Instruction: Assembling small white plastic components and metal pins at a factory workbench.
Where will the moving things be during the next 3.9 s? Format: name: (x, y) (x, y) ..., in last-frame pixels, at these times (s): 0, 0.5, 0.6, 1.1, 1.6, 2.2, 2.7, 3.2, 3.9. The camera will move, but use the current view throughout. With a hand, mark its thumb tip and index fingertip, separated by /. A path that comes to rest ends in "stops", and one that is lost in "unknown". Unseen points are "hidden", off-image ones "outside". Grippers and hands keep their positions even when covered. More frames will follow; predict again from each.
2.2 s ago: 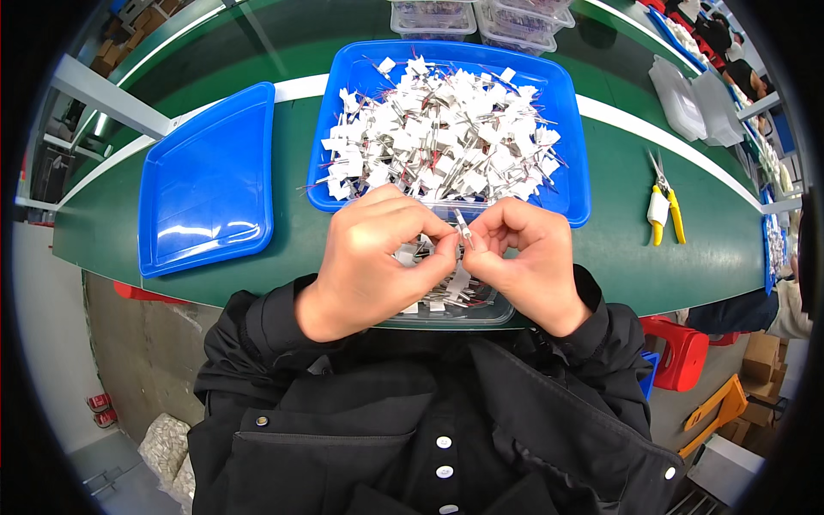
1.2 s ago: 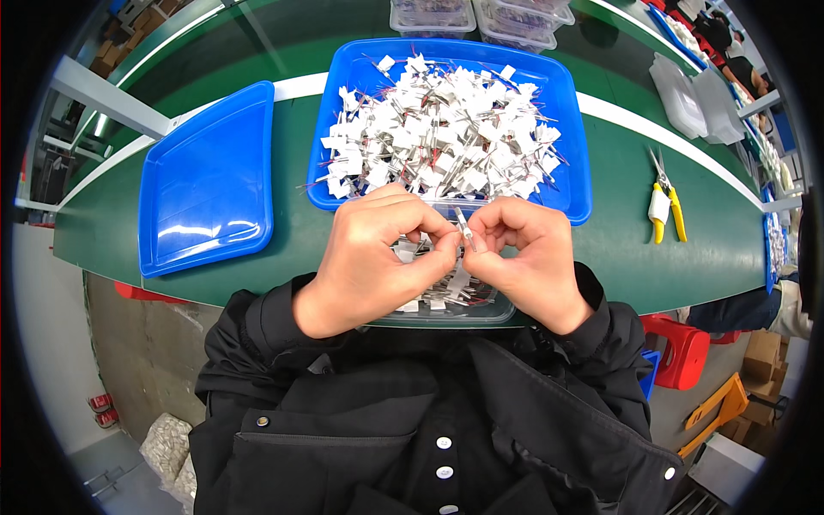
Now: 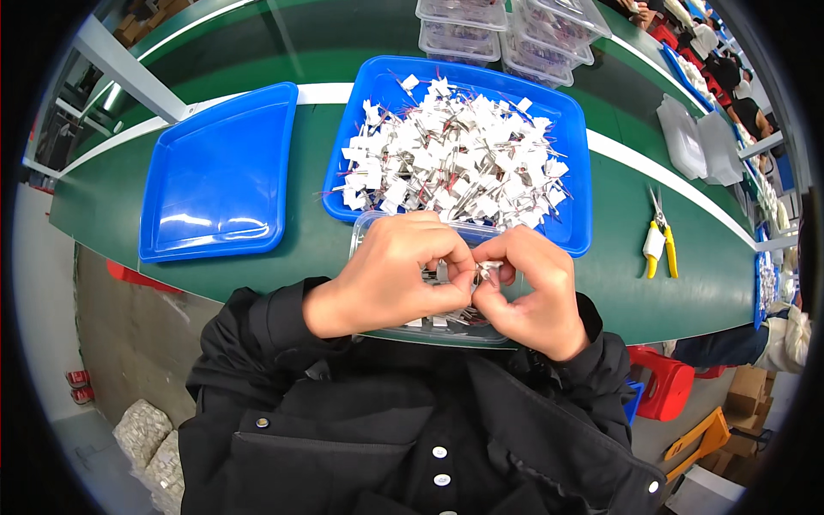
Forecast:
wired component with white tag: hidden hidden hidden (460, 242) (488, 239) (484, 247) (479, 241) (474, 254) (512, 226)
left hand: (459, 279)/(459, 272) (466, 240)/(466, 241) (458, 222)/(458, 224) (432, 211)/(423, 189) (463, 251)/(464, 236) (462, 251)/(462, 239) (455, 253)/(460, 242) (452, 260)/(452, 255) (460, 242)/(463, 242)
right hand: (484, 273)/(479, 254) (539, 212)/(551, 204) (554, 192)/(573, 169) (473, 253)/(473, 240) (496, 242)/(494, 232) (487, 255)/(486, 253) (478, 253)/(483, 249) (474, 265)/(481, 257) (505, 237)/(510, 224)

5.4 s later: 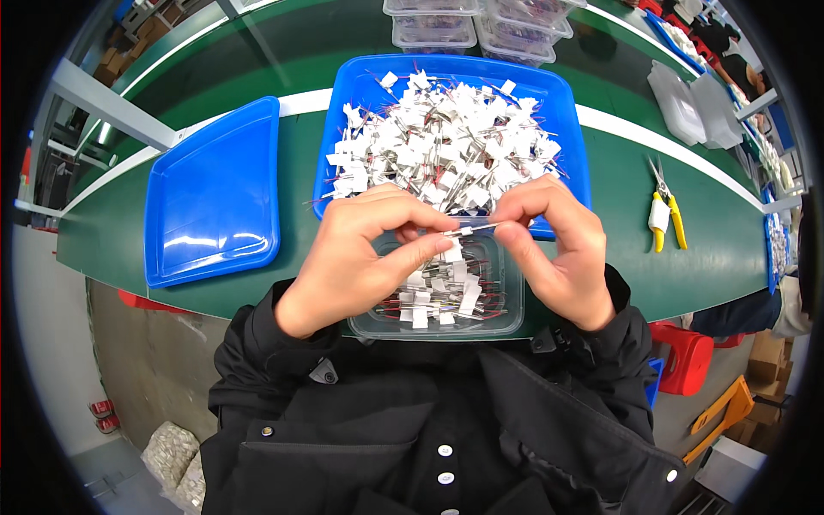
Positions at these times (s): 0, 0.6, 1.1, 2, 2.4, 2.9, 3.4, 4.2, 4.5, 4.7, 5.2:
wired component with white tag: (460, 234) (470, 250) (469, 238) (456, 248) (457, 247) (467, 259) (475, 256) (470, 250) (475, 253) (474, 253) (472, 260)
left hand: (441, 247)/(448, 225) (456, 254)/(462, 238) (447, 251)/(447, 239) (439, 256)/(441, 251) (442, 259)/(441, 254) (446, 262)/(444, 260) (446, 265)/(450, 260) (445, 257)/(443, 254) (447, 260)/(451, 252) (447, 262)/(451, 253) (439, 271)/(446, 262)
right hand: (494, 234)/(504, 225) (473, 258)/(466, 255) (472, 251)/(471, 248) (461, 259)/(469, 260) (461, 262)/(468, 261) (477, 255)/(490, 254) (480, 263)/(475, 244) (477, 262)/(465, 240) (477, 264)/(467, 234) (475, 265)/(466, 235) (472, 275)/(460, 243)

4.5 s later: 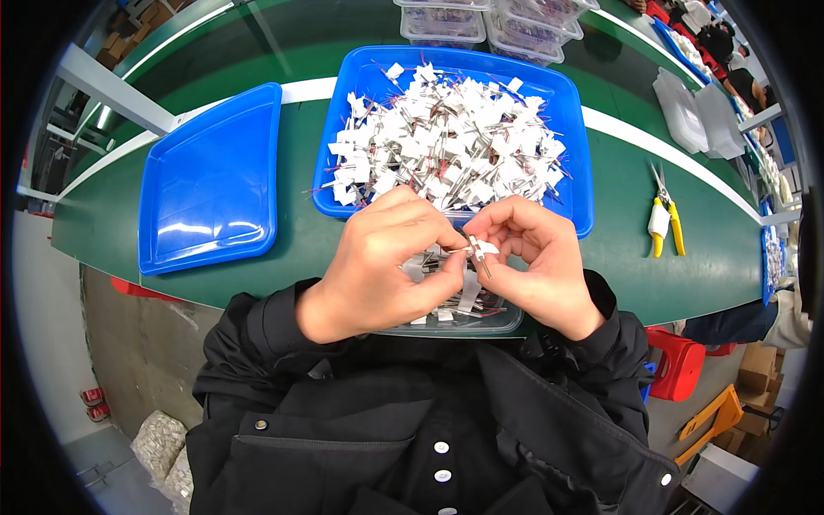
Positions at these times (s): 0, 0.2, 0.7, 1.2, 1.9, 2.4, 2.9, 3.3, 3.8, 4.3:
wired component with white tag: hidden hidden hidden hidden hidden hidden (460, 254) (459, 237) (463, 244) (474, 246)
left hand: (449, 256)/(454, 248) (449, 258)/(454, 250) (440, 267)/(448, 258) (442, 263)/(446, 259) (448, 261)/(448, 255) (411, 290)/(411, 281) (447, 268)/(442, 264) (447, 231)/(437, 224) (443, 255)/(447, 236) (452, 248)/(456, 232)
right hand: (479, 261)/(471, 231) (478, 262)/(470, 231) (474, 272)/(463, 240) (482, 265)/(472, 233) (476, 258)/(481, 245) (542, 170)/(556, 153) (481, 261)/(475, 249) (482, 264)/(474, 253) (490, 247)/(486, 232) (488, 255)/(476, 247)

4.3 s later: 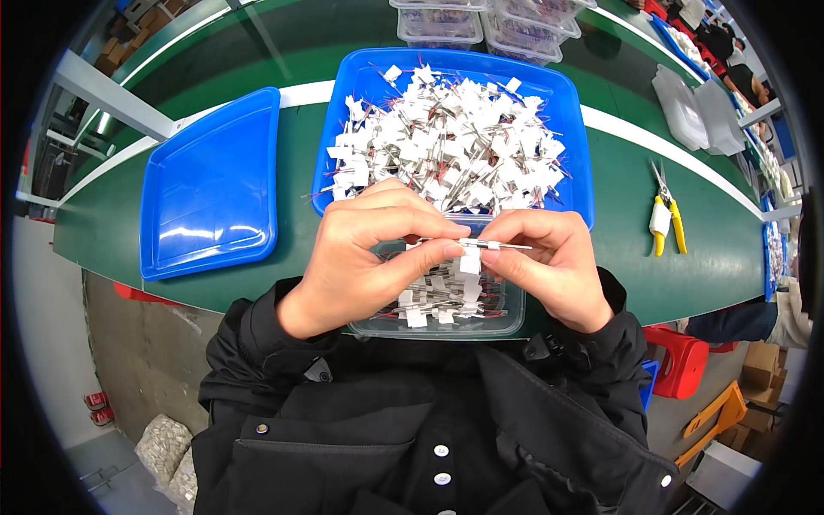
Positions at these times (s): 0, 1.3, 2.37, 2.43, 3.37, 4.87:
wired component with white tag: (472, 248) (466, 238) (459, 244) (464, 241) (467, 265) (465, 239)
left hand: (451, 251)/(455, 235) (447, 256)/(447, 241) (439, 255)/(440, 247) (440, 255)/(441, 250) (443, 275)/(441, 272) (449, 258)/(445, 257)
right hand: (487, 258)/(475, 250) (466, 252)/(472, 247) (462, 256)/(470, 250) (463, 258)/(471, 251) (462, 279)/(475, 270) (465, 247)/(470, 232)

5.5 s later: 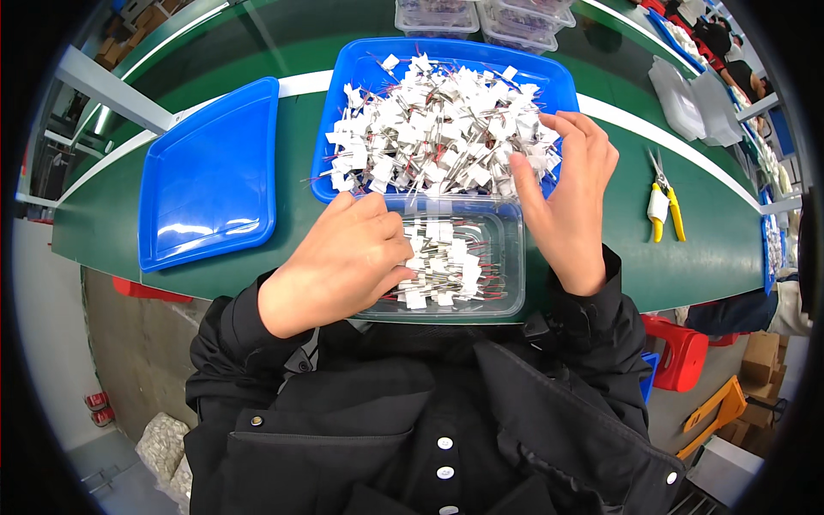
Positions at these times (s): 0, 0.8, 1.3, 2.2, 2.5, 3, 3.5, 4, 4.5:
wired component with white tag: hidden (469, 214) (468, 215) (474, 206) (464, 217) (464, 219) (457, 226) (459, 226) (462, 236)
left hand: (401, 274)/(404, 259) (447, 215)/(456, 202) (446, 220)/(449, 204) (440, 208)/(439, 194) (447, 235)/(447, 220) (442, 228)/(440, 219) (441, 242)/(439, 233) (439, 238)/(434, 232) (442, 247)/(437, 240)
right hand: (526, 158)/(545, 131) (485, 219)/(481, 200) (477, 221)/(466, 220) (474, 217)/(473, 213) (462, 229)/(465, 227) (464, 234)/(471, 230) (457, 243)/(467, 242) (458, 242)/(466, 238) (462, 248)/(471, 234)

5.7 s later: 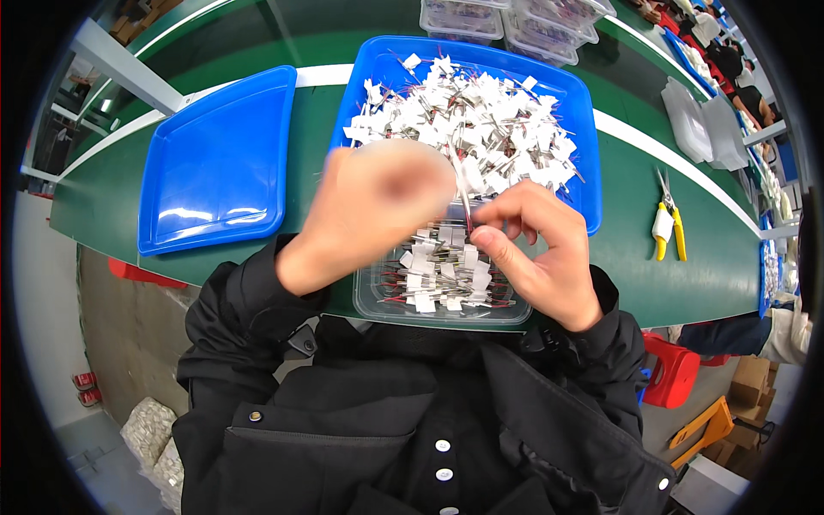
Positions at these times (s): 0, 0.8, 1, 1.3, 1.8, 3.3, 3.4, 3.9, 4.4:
wired component with white tag: hidden hidden hidden (481, 220) (485, 226) (474, 229) (474, 229) (479, 237) (486, 235)
left hand: (436, 196)/(439, 191) (421, 243)/(410, 243) (439, 226)/(440, 218) (458, 236)/(462, 218) (458, 231)/(467, 211) (454, 234)/(451, 231) (453, 236)/(449, 234) (452, 241)/(454, 238) (456, 248)/(454, 239)
right hand: (474, 241)/(488, 228) (485, 224)/(485, 216) (508, 207)/(509, 185) (488, 226)/(488, 214) (495, 236)/(483, 231) (471, 239)/(478, 244) (472, 241)/(480, 246) (479, 250)/(480, 230) (478, 246)/(477, 228)

